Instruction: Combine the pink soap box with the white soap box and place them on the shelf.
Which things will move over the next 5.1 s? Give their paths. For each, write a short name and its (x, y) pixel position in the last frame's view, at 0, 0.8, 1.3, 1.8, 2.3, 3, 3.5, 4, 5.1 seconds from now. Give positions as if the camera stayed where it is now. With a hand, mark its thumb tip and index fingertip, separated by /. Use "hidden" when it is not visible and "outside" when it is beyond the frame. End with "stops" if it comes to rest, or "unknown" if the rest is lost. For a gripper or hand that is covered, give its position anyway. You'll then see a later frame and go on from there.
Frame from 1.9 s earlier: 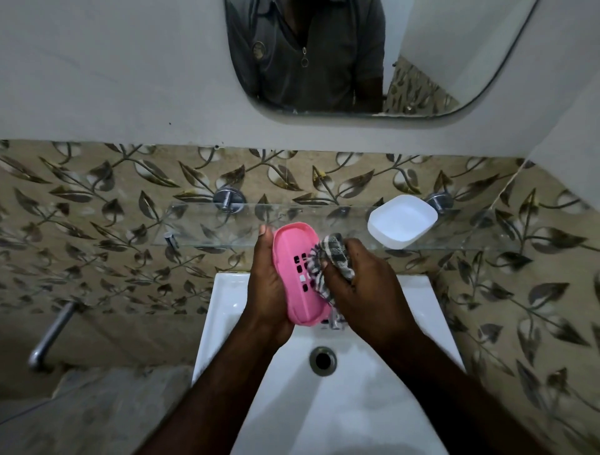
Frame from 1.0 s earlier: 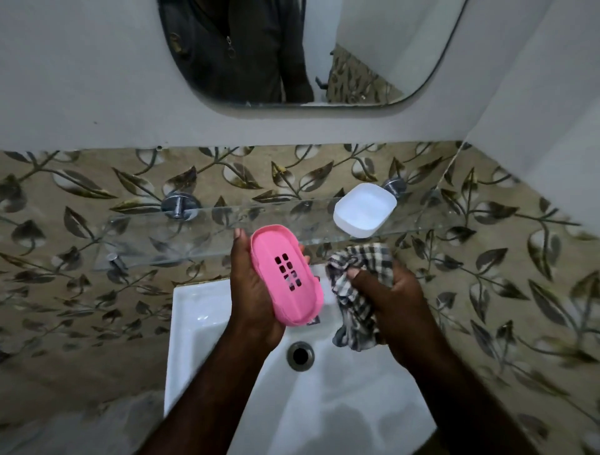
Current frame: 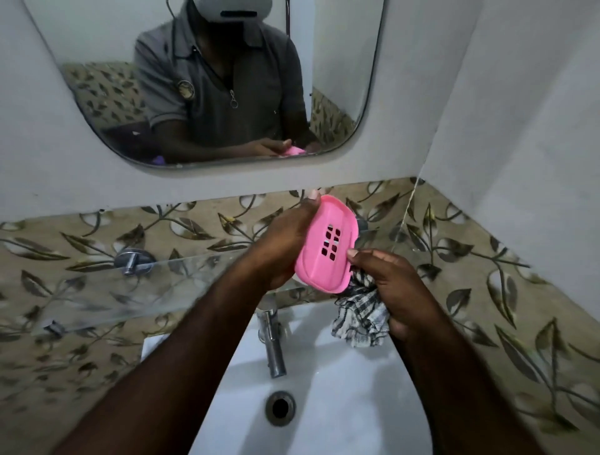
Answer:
pink slotted soap box base: (328, 244) (327, 238) (331, 240) (292, 282) (258, 307) (262, 313) (263, 305) (262, 306) (247, 303)
white soap box lid with floral print: hidden hidden hidden (315, 280) (281, 307) (287, 313) (282, 309) (281, 309) (270, 310)
black and white checkered cloth: (361, 311) (343, 304) (340, 311) (331, 349) (317, 360) (327, 365) (321, 360) (320, 357) (302, 351)
left hand: (318, 198)/(337, 219) (353, 252)/(318, 215) (333, 270)/(321, 207) (314, 293)/(305, 242) (261, 280)/(291, 279) (265, 280)/(287, 278) (266, 273)/(289, 278) (267, 277)/(289, 278) (252, 289)/(266, 255)
right hand: (346, 254)/(340, 259) (342, 258)/(332, 254) (342, 268)/(338, 256) (321, 275)/(303, 272) (285, 304)/(279, 294) (290, 308)/(284, 305) (284, 305)/(281, 304) (285, 303)/(280, 297) (267, 340)/(278, 289)

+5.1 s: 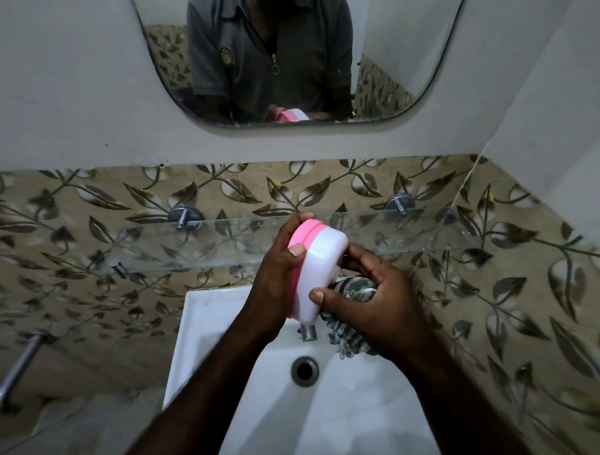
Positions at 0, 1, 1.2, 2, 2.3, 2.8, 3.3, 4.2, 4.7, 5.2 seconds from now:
pink slotted soap box base: (299, 263) (297, 263) (286, 250) (250, 233) (251, 231) (184, 231) (139, 257) (95, 308) (61, 318) (57, 311)
white soap box lid with floral print: (320, 273) (318, 266) (318, 261) (282, 243) (283, 243) (221, 234) (178, 259) (90, 295) (54, 304) (49, 298)
black and white checkered cloth: (350, 314) (350, 329) (383, 302) (373, 227) (436, 212) (323, 218) (313, 224) (193, 231) (112, 248) (126, 251)
left hand: (307, 249)/(318, 219) (336, 272)/(325, 235) (325, 245)/(328, 239) (274, 223)/(288, 211) (270, 222)/(288, 209) (201, 216)/(217, 202) (155, 242)/(175, 226) (40, 276)/(88, 262) outside/(39, 276) outside/(35, 270)
right hand: (315, 300)/(330, 253) (312, 293)/(320, 251) (359, 289)/(379, 252) (359, 231)/(377, 221) (435, 221)/(445, 227) (325, 222)/(322, 212) (313, 224)/(315, 216) (188, 234)/(192, 225) (112, 245)/(108, 241) (108, 242)/(115, 246)

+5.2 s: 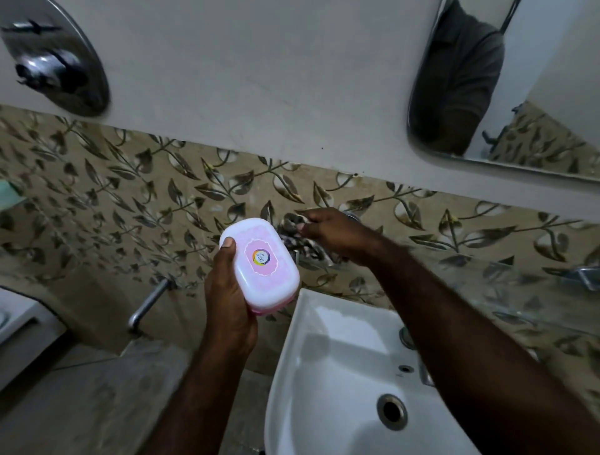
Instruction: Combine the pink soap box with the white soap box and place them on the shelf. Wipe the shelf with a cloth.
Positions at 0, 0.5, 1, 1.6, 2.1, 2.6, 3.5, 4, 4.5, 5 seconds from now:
pink slotted soap box base: (260, 276) (309, 280) (313, 262) (395, 264) (386, 261) stops
white soap box lid with floral print: (260, 264) (315, 271) (313, 248) (399, 247) (395, 245) (388, 244) stops
black and white checkered cloth: (304, 240) (394, 251) (359, 235) (481, 275) (432, 273) (468, 326) (551, 430) (516, 362) (508, 363) (522, 371)
left hand: (233, 240)/(247, 236) (296, 247)/(305, 242) (293, 226)/(300, 221) (390, 216)/(384, 220) (382, 220)/(379, 234) (428, 250)/(431, 253) (541, 415)/(535, 416) (508, 366)/(488, 344) (499, 374)/(479, 344) (476, 400)/(470, 351)
right hand: (295, 229)/(294, 233) (399, 249)/(396, 244) (347, 246)/(352, 230) (468, 254)/(466, 233) (403, 276)/(415, 248) (458, 286)/(461, 267) (555, 420)/(542, 408) (508, 366)/(503, 353) (488, 374)/(502, 357) (466, 373)/(473, 375)

